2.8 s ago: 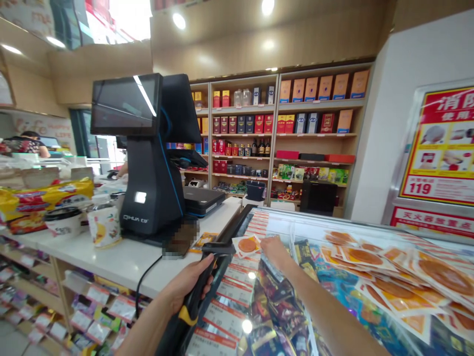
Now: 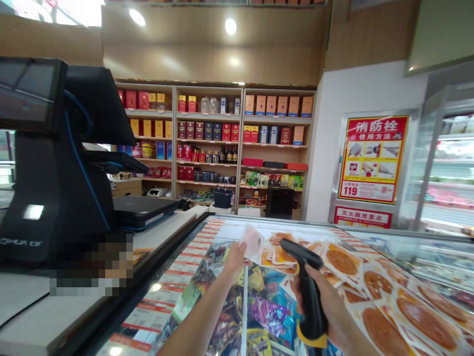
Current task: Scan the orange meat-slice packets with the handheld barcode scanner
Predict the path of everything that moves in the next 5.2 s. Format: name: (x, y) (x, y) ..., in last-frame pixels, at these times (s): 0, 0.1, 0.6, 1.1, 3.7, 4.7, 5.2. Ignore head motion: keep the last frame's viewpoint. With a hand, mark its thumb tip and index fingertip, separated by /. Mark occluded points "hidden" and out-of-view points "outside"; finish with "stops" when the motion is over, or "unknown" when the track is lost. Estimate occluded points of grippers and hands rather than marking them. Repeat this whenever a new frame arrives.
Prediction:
black and yellow barcode scanner: (308, 287) (303, 290) (292, 300) (349, 285) (362, 289) (324, 308) (335, 301)
orange meat-slice packet: (253, 244) (243, 243) (227, 250) (193, 267) stops
orange meat-slice packet: hidden hidden hidden hidden hidden (246, 250) (220, 254)
left hand: (249, 245)/(252, 245) (237, 243)/(240, 243) (223, 246)/(225, 248) (184, 257)/(180, 250) (257, 257)/(253, 248) (237, 249)/(240, 253) unknown
right hand: (306, 268)/(297, 282) (299, 271)/(291, 286) (288, 278)/(284, 304) (337, 267)/(339, 280) (352, 269)/(351, 287) (317, 281)/(313, 305) (325, 278)/(323, 292)

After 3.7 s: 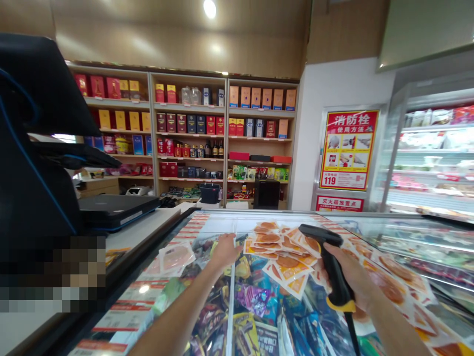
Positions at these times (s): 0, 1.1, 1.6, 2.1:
black and yellow barcode scanner: (332, 264) (299, 284) (308, 277) (330, 268)
orange meat-slice packet: hidden (230, 240) (202, 247) (169, 255)
left hand: (240, 246)/(237, 238) (221, 241)/(224, 244) unknown
right hand: (324, 247)/(323, 263) (292, 262)/(289, 283) (300, 258)/(299, 271) (320, 252)/(319, 260)

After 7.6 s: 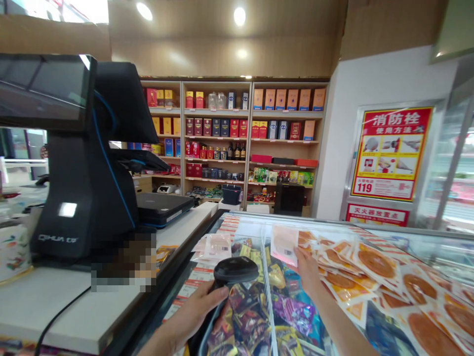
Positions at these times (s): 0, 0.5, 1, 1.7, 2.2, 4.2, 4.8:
black and yellow barcode scanner: (220, 296) (190, 288) (132, 311) (184, 320) (198, 306) (174, 286) (207, 302)
orange meat-slice packet: (284, 244) (270, 248) (220, 270) (225, 277) hidden hidden hidden
orange meat-slice packet: hidden hidden hidden hidden (285, 265) (223, 269) (302, 253)
left hand: (229, 288)/(226, 303) (206, 271)/(201, 290) (157, 287)/(147, 313) (206, 292)/(198, 314) (216, 286)/(210, 303) (192, 264)/(188, 278) (226, 284)/(220, 301)
right hand: (295, 249)/(291, 247) (279, 251)/(275, 250) (234, 260)/(230, 263) unknown

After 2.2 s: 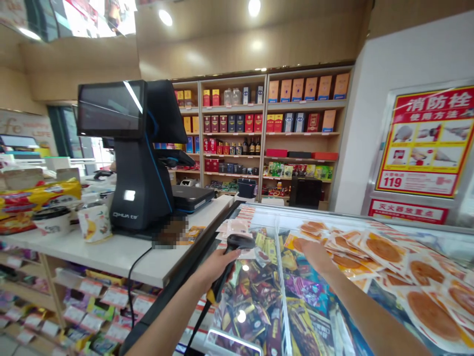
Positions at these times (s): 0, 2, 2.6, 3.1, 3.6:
black and yellow barcode scanner: (227, 261) (210, 248) (234, 257) (242, 263) (235, 258)
orange meat-slice packet: (295, 243) (244, 240) (310, 234) (305, 232) (295, 231)
left hand: (240, 249)/(235, 261) (221, 234)/(218, 244) (247, 246)/(243, 259) (255, 255)/(251, 264) (248, 253)/(242, 265)
right hand: (303, 247)/(301, 249) (258, 244)/(255, 242) (322, 235)/(318, 237) (318, 231)/(312, 232) (310, 226)/(305, 229)

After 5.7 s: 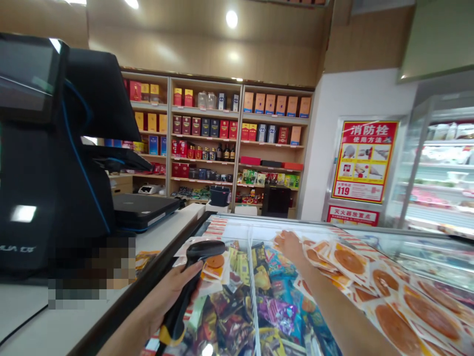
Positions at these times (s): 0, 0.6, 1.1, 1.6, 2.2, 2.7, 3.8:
black and yellow barcode scanner: (189, 282) (197, 277) (205, 298) (203, 309) (190, 304) (146, 301) (207, 310)
orange meat-slice packet: (282, 241) (270, 237) (293, 276) (302, 272) (266, 274) (214, 280) (205, 285)
orange meat-slice packet: hidden (278, 257) (303, 298) (309, 303) stops
left hand: (204, 262)/(199, 283) (209, 265)/(204, 288) (224, 282)/(215, 300) (223, 288)/(215, 308) (209, 282)/(201, 306) (174, 274)/(166, 294) (226, 290)/(217, 318)
right hand: (278, 238)/(281, 232) (270, 250)/(267, 245) (283, 279)/(282, 269) (293, 257)/(286, 254) (268, 258)/(262, 258) (212, 285)/(208, 265) (301, 252)/(292, 249)

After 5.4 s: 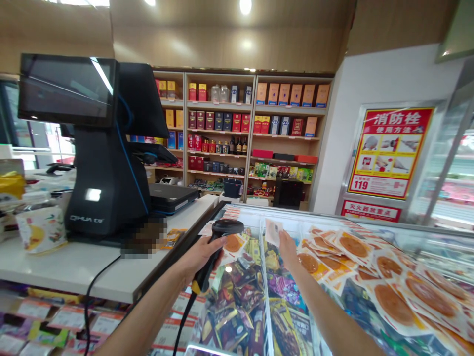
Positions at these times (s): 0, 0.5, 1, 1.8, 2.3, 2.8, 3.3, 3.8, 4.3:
black and yellow barcode scanner: (212, 252) (222, 250) (347, 251) (331, 273) (348, 269) (384, 267) (386, 266) (376, 266) (345, 278)
orange meat-slice packet: (273, 232) (240, 243) (234, 239) stops
orange meat-slice packet: (309, 263) (309, 263) (314, 261) (263, 234) (236, 235) (230, 227) (232, 234) stops
orange meat-slice packet: hidden hidden hidden hidden hidden hidden (333, 264) (314, 257) (275, 234)
left hand: (226, 237)/(223, 253) (233, 238)/(231, 245) (326, 282)/(308, 252) (255, 238)/(258, 236) (232, 233)/(233, 222) (240, 238)/(241, 233) (332, 278)/(333, 263) (314, 255)/(313, 258) (259, 229)/(262, 234)
right hand: (280, 231)/(274, 230) (238, 246)/(235, 238) (342, 239)/(334, 239) (322, 253)/(320, 272) (338, 250)/(340, 261) (371, 248)/(374, 259) (375, 248)/(376, 262) (369, 249)/(364, 257) (335, 256)/(334, 274)

